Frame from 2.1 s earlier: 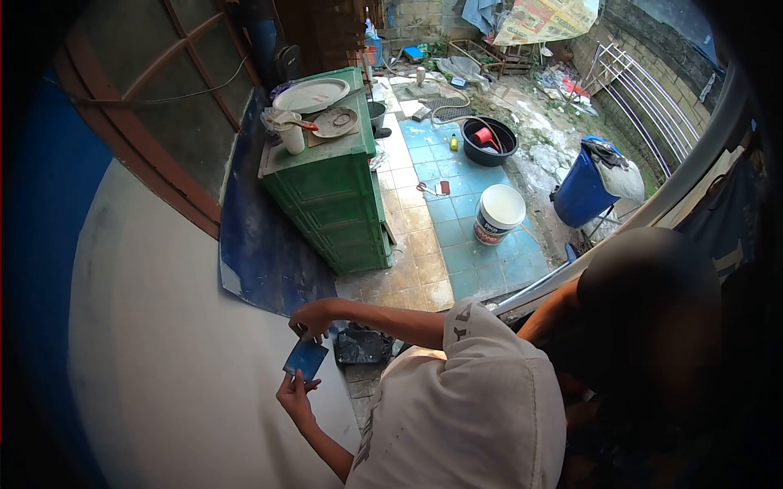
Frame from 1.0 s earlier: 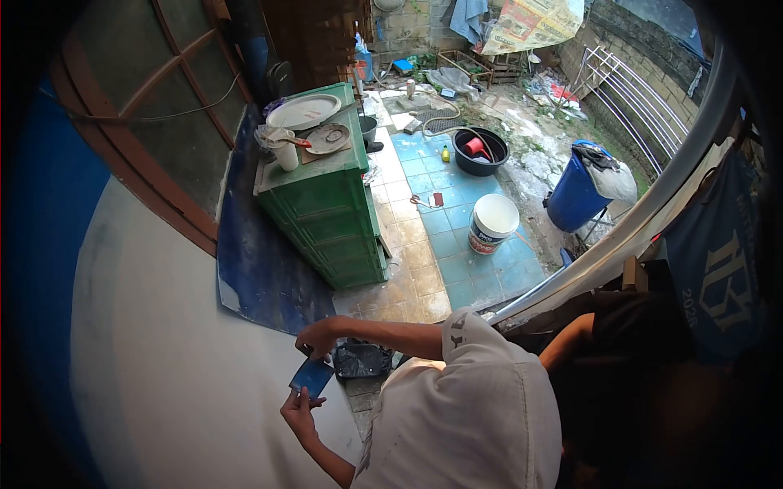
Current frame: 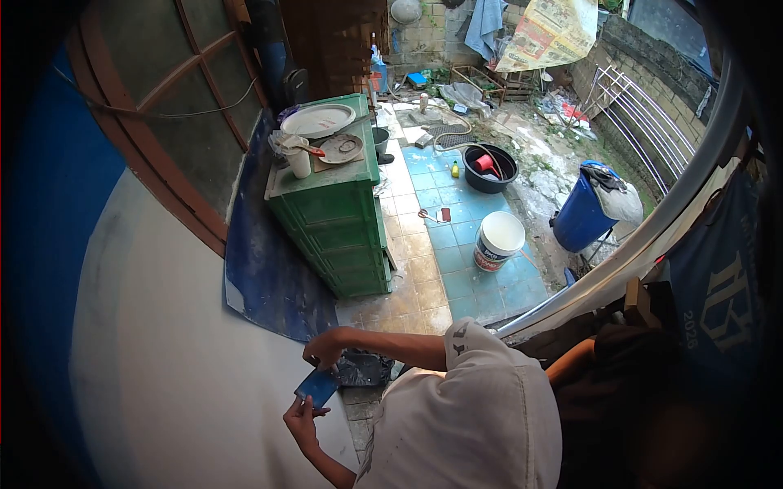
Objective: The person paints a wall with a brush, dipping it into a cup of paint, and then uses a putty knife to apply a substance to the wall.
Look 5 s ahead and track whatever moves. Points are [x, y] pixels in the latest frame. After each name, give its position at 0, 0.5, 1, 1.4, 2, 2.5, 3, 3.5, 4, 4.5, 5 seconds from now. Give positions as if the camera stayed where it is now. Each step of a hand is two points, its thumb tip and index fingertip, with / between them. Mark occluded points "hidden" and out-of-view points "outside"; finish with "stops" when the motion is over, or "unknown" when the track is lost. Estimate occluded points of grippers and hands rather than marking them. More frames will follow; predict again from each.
blue putty scraper: [317, 388] [317, 387] [310, 386] [305, 386] [302, 388] [302, 349] [324, 218] [321, 186] [303, 186] [292, 201] [302, 301]
left hand: [310, 396]/[303, 389] [309, 396]/[306, 391] [301, 399]/[307, 398] [298, 398]/[304, 400] [297, 400]/[303, 401] [298, 360]/[301, 358] [312, 226]/[317, 228] [318, 194]/[317, 196] [306, 199]/[304, 203] [297, 214]/[298, 220] [307, 314]/[309, 315]
right hand: [323, 370]/[323, 365] [323, 368]/[322, 364] [311, 370]/[311, 365] [306, 367]/[308, 365] [301, 368]/[304, 367] [402, 331]/[403, 332] [424, 300]/[425, 303] [451, 291]/[451, 294] [442, 313]/[442, 315] [456, 326]/[455, 327] [427, 330]/[428, 332]

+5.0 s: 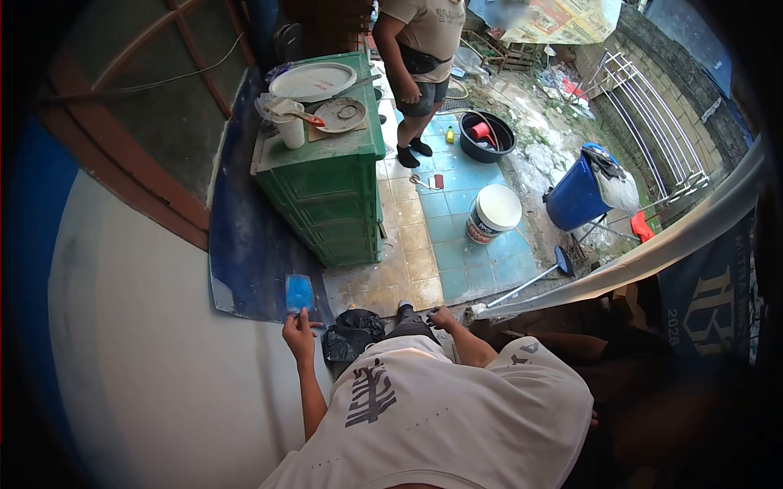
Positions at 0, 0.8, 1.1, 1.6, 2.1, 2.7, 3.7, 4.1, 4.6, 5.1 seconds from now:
blue putty scraper: [298, 293] [259, 356] [267, 364] [275, 377] [288, 373] [310, 364] [297, 396] [312, 408] [379, 356] [414, 328]
left hand: [304, 309]/[306, 308] [264, 373]/[266, 366] [270, 381]/[268, 372] [281, 389]/[277, 380] [292, 385]/[289, 378] [309, 376]/[308, 366] [294, 413]/[298, 409] [313, 424]/[319, 422] [364, 415]/[366, 412] [389, 423]/[388, 418]
right hand: [425, 313]/[426, 315] [363, 316]/[363, 317] [348, 329]/[349, 329] [360, 333]/[360, 334] [373, 333]/[375, 332] [329, 350]/[327, 354] [306, 386]/[303, 382] [310, 406]/[306, 402] [382, 357]/[374, 356] [414, 330]/[406, 328]

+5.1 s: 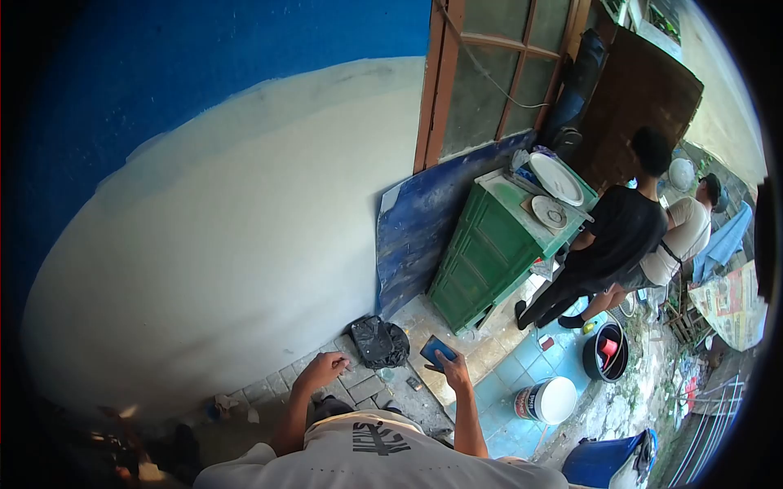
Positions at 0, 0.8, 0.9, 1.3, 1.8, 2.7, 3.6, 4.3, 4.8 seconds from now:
blue putty scraper: [438, 353] [402, 146] [397, 118] [384, 64] [385, 64] [387, 62] [387, 64] [388, 66] [379, 66]
left hand: [345, 365]/[347, 365] [252, 360]/[257, 359] [252, 351]/[256, 351] [263, 335]/[267, 334] [274, 327]/[276, 328] [277, 322]/[280, 323] stops
right hand: [437, 352]/[434, 348] [400, 146]/[405, 134] [394, 119]/[397, 104] [376, 78]/[370, 59] [369, 80]/[365, 63] stops

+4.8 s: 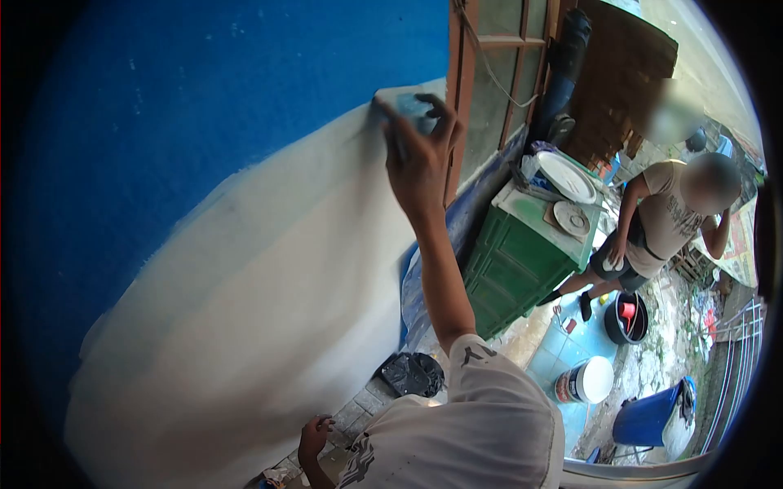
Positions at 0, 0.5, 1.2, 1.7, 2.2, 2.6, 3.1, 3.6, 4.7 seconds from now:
blue putty scraper: [407, 108] [375, 118] [303, 152] [231, 193] [215, 214] [239, 189] [222, 208] [213, 210] [225, 198]
left hand: [327, 421]/[329, 418] [326, 418]/[329, 414] [312, 430]/[316, 426] [305, 441]/[309, 437] [294, 439]/[298, 435] [293, 432]/[299, 426] [264, 409]/[264, 398] [281, 420]/[282, 408] [290, 431]/[294, 420]
right hand: [390, 123]/[384, 103] [366, 137]/[359, 112] [298, 178]/[278, 152] [234, 225]/[203, 203] [229, 235]/[197, 217] [230, 221]/[201, 199] [226, 226]/[201, 208] [221, 232]/[197, 210] [229, 227]/[205, 200]

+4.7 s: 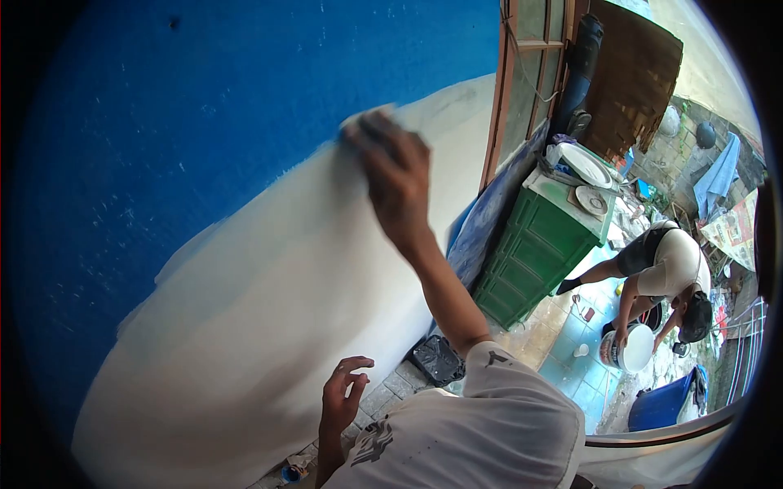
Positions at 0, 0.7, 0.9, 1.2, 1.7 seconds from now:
blue putty scraper: [371, 128] [381, 127] [385, 123] [367, 135] [342, 147]
right hand: [364, 155]/[356, 127] [354, 159]/[343, 130] [361, 155]/[350, 123] [348, 168]/[335, 138] [337, 174]/[320, 150]

